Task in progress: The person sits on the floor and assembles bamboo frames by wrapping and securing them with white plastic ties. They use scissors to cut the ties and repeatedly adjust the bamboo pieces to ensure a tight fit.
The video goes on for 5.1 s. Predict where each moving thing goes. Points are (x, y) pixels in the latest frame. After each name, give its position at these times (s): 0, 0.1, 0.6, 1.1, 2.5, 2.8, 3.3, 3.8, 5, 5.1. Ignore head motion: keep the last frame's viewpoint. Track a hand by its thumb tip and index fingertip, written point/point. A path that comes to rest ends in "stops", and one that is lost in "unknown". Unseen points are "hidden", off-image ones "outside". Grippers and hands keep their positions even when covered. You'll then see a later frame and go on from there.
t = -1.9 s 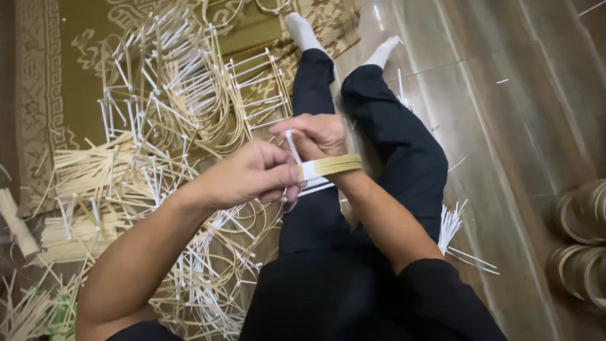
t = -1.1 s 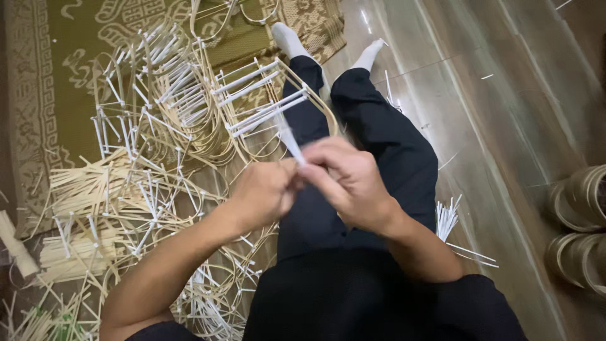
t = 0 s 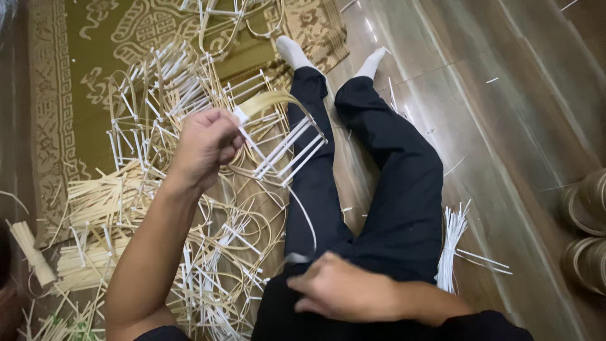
curved bamboo frame with white rungs: (276, 135) (287, 143) (305, 166) (306, 150) (305, 185) (304, 182) (306, 167) (303, 170) (309, 174) (309, 175)
long white plastic tie strip: (307, 218) (301, 210) (294, 219) (283, 138) (286, 139) (281, 104) (291, 102) (307, 129) (306, 125) (302, 116)
left hand: (236, 122)/(237, 129) (253, 138)/(252, 144) (280, 170)/(274, 178) (259, 125)/(263, 137) (285, 158)/(293, 167) (275, 152)/(285, 159) (268, 140)/(275, 152) (279, 149)/(290, 141) (307, 158)/(290, 134) (305, 158)/(291, 130)
right hand: (302, 309)/(301, 290) (306, 267)/(300, 241) (285, 188)/(281, 192) (283, 149)/(277, 153) (285, 144)/(289, 135) (292, 133)/(290, 136) (320, 158)/(321, 156) (304, 163)/(301, 160) (303, 127)/(299, 99) (300, 126)/(305, 87)

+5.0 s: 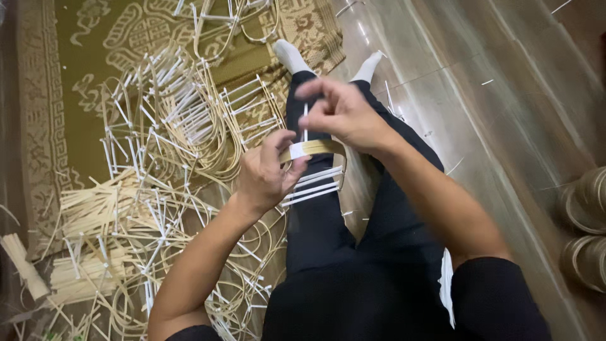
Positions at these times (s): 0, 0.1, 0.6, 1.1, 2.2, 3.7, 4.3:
long white plastic tie strip: (306, 121) (303, 111) (309, 83) (313, 134) (300, 148) (318, 133) (301, 221)
left hand: (307, 153)/(290, 130) (306, 153)/(291, 127) (306, 157)/(304, 142) (283, 142)/(288, 151) (286, 142)/(287, 161) (283, 157)/(281, 145) (296, 174)/(290, 156)
right hand: (303, 123)/(298, 97) (301, 122)/(304, 84) (300, 143)/(316, 100) (306, 166)/(314, 152) (282, 201)/(281, 197) (287, 181)/(285, 175) (300, 132)/(299, 111)

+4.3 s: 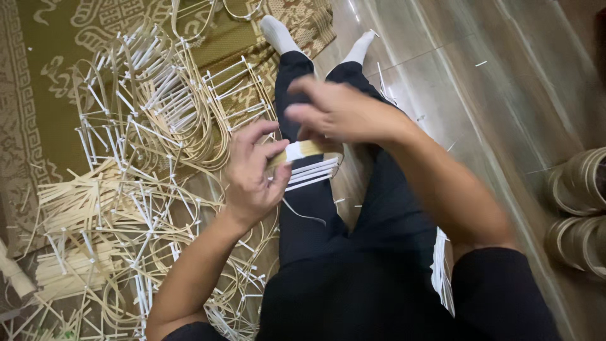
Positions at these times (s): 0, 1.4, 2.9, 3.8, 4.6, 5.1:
long white plastic tie strip: (295, 210) (409, 173) (363, 190) (414, 213) (400, 187) (355, 236)
left hand: (289, 160)/(283, 141) (289, 155)/(281, 147) (302, 160)/(293, 147) (314, 171)/(302, 155) (318, 173)/(308, 157) (312, 166)/(304, 152)
right hand: (293, 114)/(292, 90) (449, 108)/(461, 42) (379, 223)/(375, 203) (389, 104)/(404, 90) (321, 144)/(319, 119) (332, 165)/(339, 144)

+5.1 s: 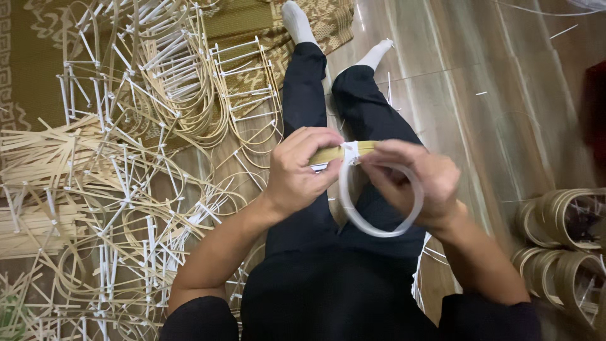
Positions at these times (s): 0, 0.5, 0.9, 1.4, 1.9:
long white plastic tie strip: (383, 234) (398, 242) (417, 226) (416, 222) (396, 201)
right hand: (365, 160)/(384, 141) (368, 155)/(388, 141) (371, 160)/(393, 139) stops

